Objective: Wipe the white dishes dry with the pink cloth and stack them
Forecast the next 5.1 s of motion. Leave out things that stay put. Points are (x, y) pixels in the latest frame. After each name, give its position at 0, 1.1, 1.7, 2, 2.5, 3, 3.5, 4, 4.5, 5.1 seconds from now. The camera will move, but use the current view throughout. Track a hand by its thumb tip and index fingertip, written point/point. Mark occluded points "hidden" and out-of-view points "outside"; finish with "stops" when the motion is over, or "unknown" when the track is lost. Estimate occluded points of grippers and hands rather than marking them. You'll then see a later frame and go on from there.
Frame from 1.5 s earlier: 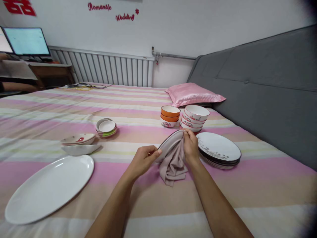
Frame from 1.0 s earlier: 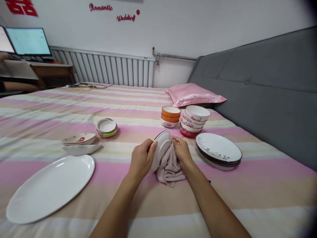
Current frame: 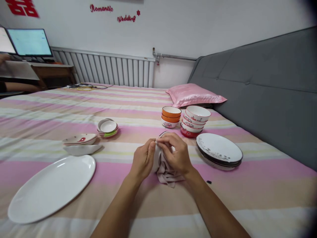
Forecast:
pink cloth: (168, 169) (169, 165) (170, 166) (170, 166) (167, 177) (168, 172) (171, 166) (171, 170) (171, 167) (169, 173)
left hand: (154, 142)/(160, 142) (155, 142)/(159, 147) (154, 141)/(158, 145) (153, 141)/(157, 144) (149, 140)/(152, 147) (150, 141)/(154, 146) (151, 141)/(155, 143) (150, 141)/(153, 148) (151, 141)/(156, 146) (150, 140)/(153, 147)
right hand: (162, 144)/(158, 141) (170, 135)/(168, 132) (171, 140)/(170, 139) (168, 137)/(166, 134) (154, 160)/(148, 162) (159, 150)/(152, 149) (169, 140)/(168, 138) (169, 153)/(170, 153) (167, 143)/(167, 142) (158, 162)/(156, 161)

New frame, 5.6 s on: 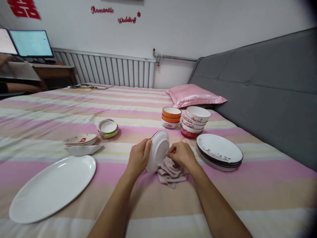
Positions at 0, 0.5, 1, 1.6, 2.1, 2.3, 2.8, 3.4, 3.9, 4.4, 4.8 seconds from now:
white floral plate with dark rim: (158, 151) (156, 152) (158, 152) (161, 151) (167, 147) (170, 144) (165, 145) (159, 150) (160, 150) (158, 152) (157, 146)
pink cloth: (171, 171) (171, 168) (170, 169) (172, 168) (174, 165) (174, 163) (173, 163) (170, 165) (171, 164) (168, 168) (163, 176)
left hand: (151, 141)/(155, 146) (151, 141)/(155, 147) (156, 144)/(160, 144) (166, 164)/(168, 143) (164, 167)/(162, 161) (163, 160)/(165, 163) (159, 145)/(158, 152) (153, 140)/(155, 146) (153, 141)/(157, 149) (152, 140)/(160, 145) (143, 138)/(157, 143)
right hand: (170, 154)/(169, 154) (164, 143)/(164, 141) (164, 143)/(162, 142) (165, 143)/(163, 138) (178, 133)/(174, 129) (183, 131)/(179, 128) (179, 134)/(178, 134) (170, 140)/(173, 141) (172, 137)/(172, 135) (166, 141)/(160, 140) (153, 158)/(148, 162)

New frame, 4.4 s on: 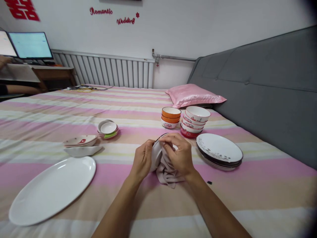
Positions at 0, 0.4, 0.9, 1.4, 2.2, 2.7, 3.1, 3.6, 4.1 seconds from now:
white floral plate with dark rim: (158, 152) (156, 147) (155, 150) (158, 150) (158, 151) (155, 146) (154, 145) (150, 140) (140, 155)
pink cloth: (168, 169) (163, 177) (166, 171) (168, 169) (170, 166) (163, 176) (166, 180) (173, 171) (168, 175)
left hand: (151, 141)/(159, 145) (142, 138)/(156, 143) (149, 140)/(155, 145) (149, 139)/(154, 143) (152, 141)/(157, 148) (145, 139)/(152, 143) (153, 144)/(150, 140) (149, 148)/(152, 143) (150, 164)/(153, 159)
right hand: (165, 141)/(159, 140) (153, 158)/(147, 162) (160, 146)/(156, 146) unknown

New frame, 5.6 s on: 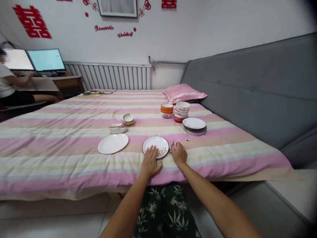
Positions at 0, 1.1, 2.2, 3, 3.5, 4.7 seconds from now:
left hand: (160, 161)/(159, 149) (152, 154)/(146, 147) stops

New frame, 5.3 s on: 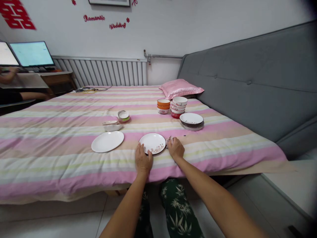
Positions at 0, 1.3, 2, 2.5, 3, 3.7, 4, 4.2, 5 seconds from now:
pink cloth: (170, 141) (170, 141) (170, 141) (169, 138) (173, 137) (170, 136) (169, 138) (169, 139) (163, 138)
right hand: (170, 140)/(172, 142) (170, 140)/(172, 141) (170, 140)/(172, 141) (168, 137)/(170, 139) (176, 131)/(174, 132) (172, 132)/(171, 138) unknown

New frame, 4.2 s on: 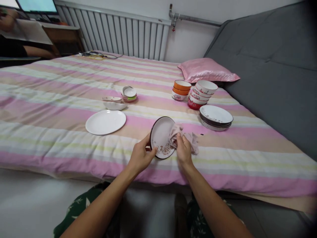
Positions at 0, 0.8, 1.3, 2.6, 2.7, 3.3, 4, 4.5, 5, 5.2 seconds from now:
white floral plate with dark rim: (163, 138) (165, 137) (170, 136) (168, 138) (167, 138) (166, 136) (165, 136) (163, 136) (165, 135) (166, 134)
pink cloth: (182, 138) (177, 137) (179, 140) (186, 138) (186, 139) (185, 143) (183, 146) (176, 146) (174, 143) (176, 142)
left hand: (157, 148)/(158, 134) (158, 152)/(163, 137) (160, 152)/(167, 138) (159, 151)/(165, 135) (159, 150)/(164, 135) (158, 146)/(160, 134) (156, 146)/(158, 135) (160, 147)/(159, 135) (163, 152)/(162, 140) (166, 157)/(162, 140)
right hand: (179, 134)/(175, 142) (163, 145)/(159, 137) (163, 147)/(163, 132) (170, 137)/(178, 126) (170, 138)/(177, 127) (168, 144)/(171, 141) (167, 152)/(164, 153) (158, 154)/(153, 155) (154, 155)/(150, 140) (157, 150)/(156, 132)

